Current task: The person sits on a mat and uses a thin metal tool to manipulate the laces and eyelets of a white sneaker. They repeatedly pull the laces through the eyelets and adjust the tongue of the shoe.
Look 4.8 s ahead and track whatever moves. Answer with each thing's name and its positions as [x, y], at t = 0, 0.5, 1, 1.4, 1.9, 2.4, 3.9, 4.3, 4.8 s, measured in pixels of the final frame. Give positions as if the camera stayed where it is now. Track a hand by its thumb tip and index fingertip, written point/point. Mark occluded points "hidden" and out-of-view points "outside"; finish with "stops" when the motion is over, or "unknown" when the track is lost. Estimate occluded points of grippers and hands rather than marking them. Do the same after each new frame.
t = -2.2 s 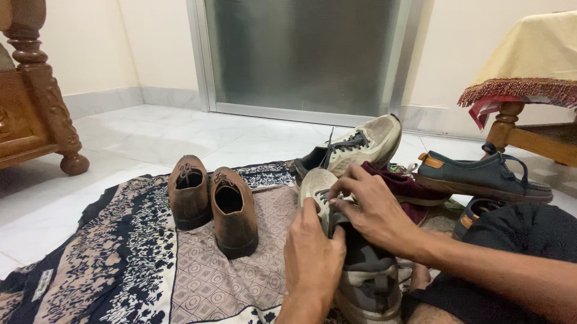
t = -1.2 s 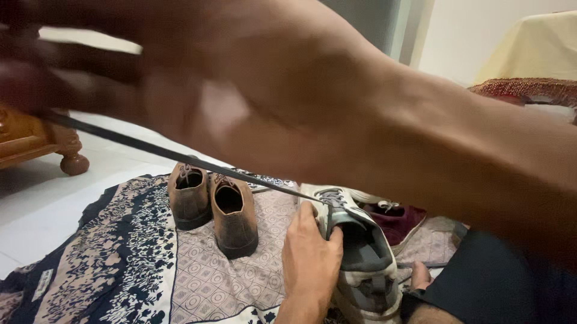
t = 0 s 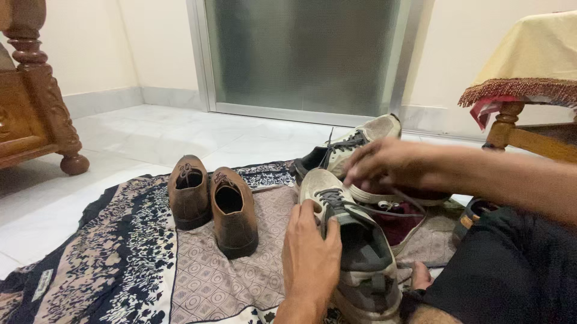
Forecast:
dark grey shoelace: [361, 205] [328, 200] [327, 200] [326, 201] [326, 200] [328, 201] [332, 203] [331, 205] [328, 207]
left hand: [333, 218]/[319, 212] [318, 213]/[311, 208] [316, 218]/[310, 212] [322, 218]/[321, 211] [327, 220]/[326, 213] [322, 210]/[322, 215] [321, 208]/[316, 211] [319, 209]/[316, 215] [304, 211]/[310, 214]
right hand: [355, 173]/[349, 172] [336, 210]/[337, 206] [332, 211]/[335, 208] [333, 211]/[334, 210] [332, 210]/[330, 210] [336, 210]/[332, 210] [334, 229]/[342, 216] [339, 225]/[349, 226] [347, 223]/[359, 226]

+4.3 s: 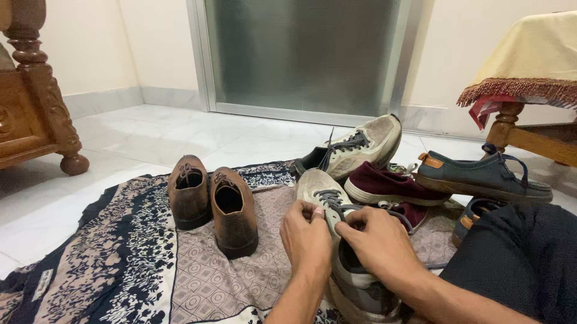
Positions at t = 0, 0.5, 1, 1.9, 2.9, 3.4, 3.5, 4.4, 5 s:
left hand: [318, 207]/[315, 213] [303, 209]/[309, 212] [322, 194]/[315, 215] [317, 214]/[322, 226] [320, 211]/[323, 224] [312, 202]/[309, 215] [321, 201]/[317, 210] [313, 214]/[312, 223] [327, 210]/[322, 222]

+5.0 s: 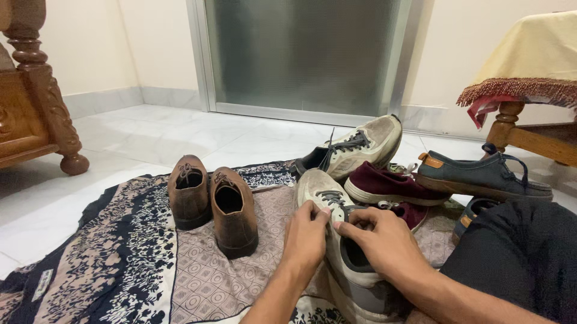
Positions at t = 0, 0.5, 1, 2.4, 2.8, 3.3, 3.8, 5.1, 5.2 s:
left hand: [327, 209]/[322, 222] [319, 216]/[319, 223] [322, 198]/[317, 218] [323, 215]/[317, 223] [315, 214]/[307, 224] [332, 205]/[318, 212] [329, 207]/[322, 222] [327, 201]/[322, 211] [320, 201]/[320, 221]

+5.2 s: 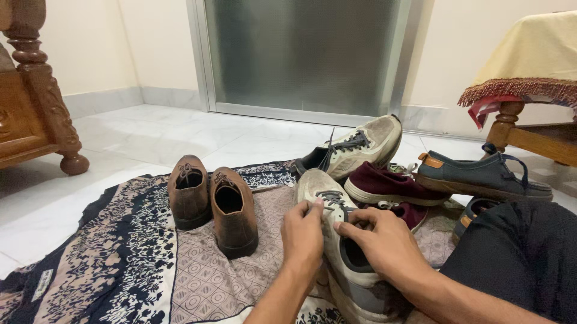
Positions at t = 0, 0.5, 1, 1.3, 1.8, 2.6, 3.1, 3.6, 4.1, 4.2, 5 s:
dark grey shoelace: [331, 203] [329, 207] [330, 205] [329, 205] [325, 208] [320, 209] [328, 207] [324, 207] [319, 206] stops
left hand: [319, 200]/[320, 221] [307, 210]/[298, 215] [313, 197]/[307, 216] [317, 202]/[319, 213] [301, 207]/[307, 222] [295, 202]/[282, 216] [319, 205]/[311, 208] [300, 196]/[298, 206] [287, 194]/[289, 205] [282, 193]/[282, 201] [273, 195]/[275, 209]
right hand: [336, 223]/[350, 222] [336, 224]/[349, 228] [336, 225]/[350, 232] [336, 224]/[349, 231] [335, 223]/[349, 227] [337, 224]/[350, 225] [338, 223]/[350, 224] [336, 223]/[351, 223] [336, 224]/[350, 224] [336, 225]/[351, 224] [363, 223]/[363, 219]

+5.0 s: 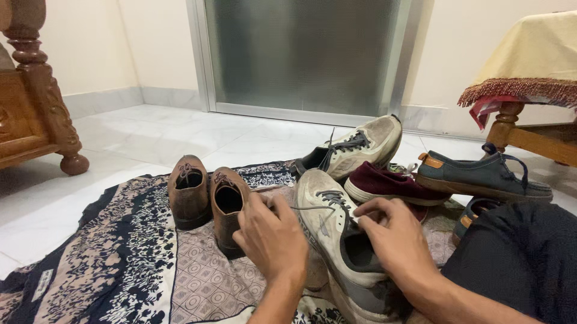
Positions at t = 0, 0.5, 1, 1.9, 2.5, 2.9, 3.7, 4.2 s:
dark grey shoelace: [320, 208] [337, 202] stops
left hand: [274, 195]/[276, 209] [350, 232]/[326, 206] [345, 213]/[321, 218] [316, 217]/[310, 224] [319, 211]/[312, 228] [289, 193]/[294, 218] [208, 109]/[245, 107] [188, 172]/[207, 181]
right hand: [364, 223]/[364, 219] [371, 222]/[370, 209] [377, 218]/[369, 211] [386, 200]/[405, 208] [394, 181]/[410, 200] [438, 130]/[455, 153] [473, 67]/[457, 74] [481, 95]/[447, 89]

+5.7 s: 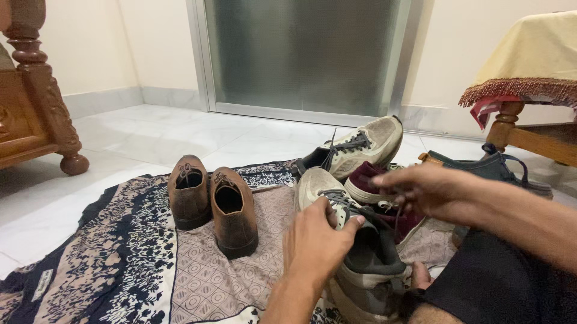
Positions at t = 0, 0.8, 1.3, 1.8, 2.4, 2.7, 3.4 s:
dark grey shoelace: [341, 202] [336, 203] [336, 203] [333, 205] stops
left hand: [360, 219]/[333, 225] [332, 214]/[328, 221] [331, 214]/[328, 219] [335, 216]/[332, 215] [338, 218]/[335, 222] stops
right hand: [376, 183]/[377, 189] [354, 210]/[364, 221] [349, 212]/[357, 222] [346, 212]/[347, 225] [347, 216]/[345, 229] stops

